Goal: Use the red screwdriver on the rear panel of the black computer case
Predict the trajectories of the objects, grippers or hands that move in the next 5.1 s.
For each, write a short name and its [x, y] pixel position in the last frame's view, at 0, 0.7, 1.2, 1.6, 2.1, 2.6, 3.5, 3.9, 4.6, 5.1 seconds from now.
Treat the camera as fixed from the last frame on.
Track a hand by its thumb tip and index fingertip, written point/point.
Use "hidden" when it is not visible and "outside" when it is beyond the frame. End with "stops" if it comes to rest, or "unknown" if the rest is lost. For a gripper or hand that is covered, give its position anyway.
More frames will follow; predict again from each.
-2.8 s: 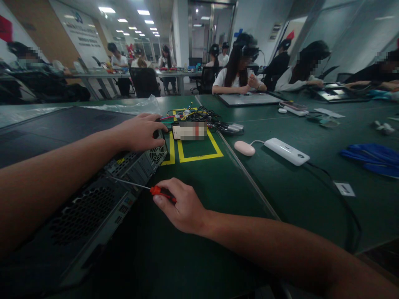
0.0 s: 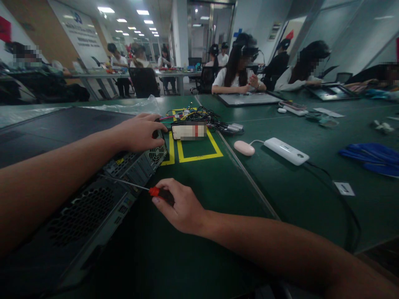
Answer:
left hand: [164, 141]/[167, 132] [163, 141]/[167, 131] [164, 141]/[166, 131] [164, 141]/[167, 131] [164, 141]/[167, 132] [163, 141]/[167, 131] [164, 141]/[168, 128] [170, 134]/[169, 116] [169, 134]/[161, 129] [166, 134]/[156, 127]

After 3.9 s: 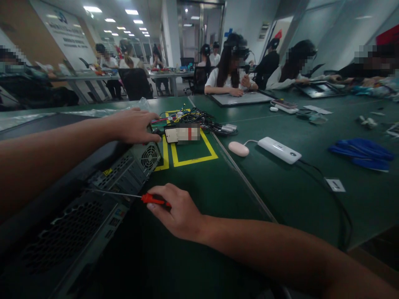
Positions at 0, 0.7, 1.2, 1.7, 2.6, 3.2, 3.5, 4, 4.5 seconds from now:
left hand: [162, 139]/[161, 120] [162, 138]/[153, 133] [158, 138]/[148, 132] stops

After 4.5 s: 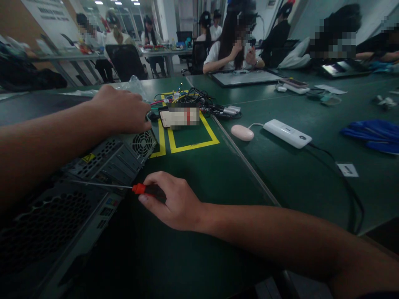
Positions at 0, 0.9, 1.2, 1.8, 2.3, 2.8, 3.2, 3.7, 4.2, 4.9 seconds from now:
left hand: [154, 120]/[144, 113] [157, 115]/[149, 111] [155, 116]/[150, 109] [151, 112]/[135, 107] [140, 105]/[136, 109] stops

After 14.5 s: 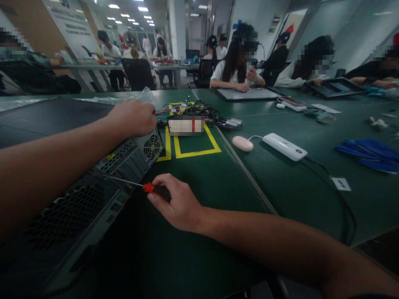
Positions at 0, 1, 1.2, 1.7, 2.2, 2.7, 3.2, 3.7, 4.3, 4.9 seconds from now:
right hand: [146, 197]/[150, 187] [148, 189]/[148, 186] [145, 198]/[150, 183] [148, 195]/[151, 186] [146, 196]/[151, 187] [146, 195]/[147, 188] [147, 196]/[150, 187] [146, 197]/[150, 187] [148, 192]/[147, 189] [145, 197]/[150, 187]

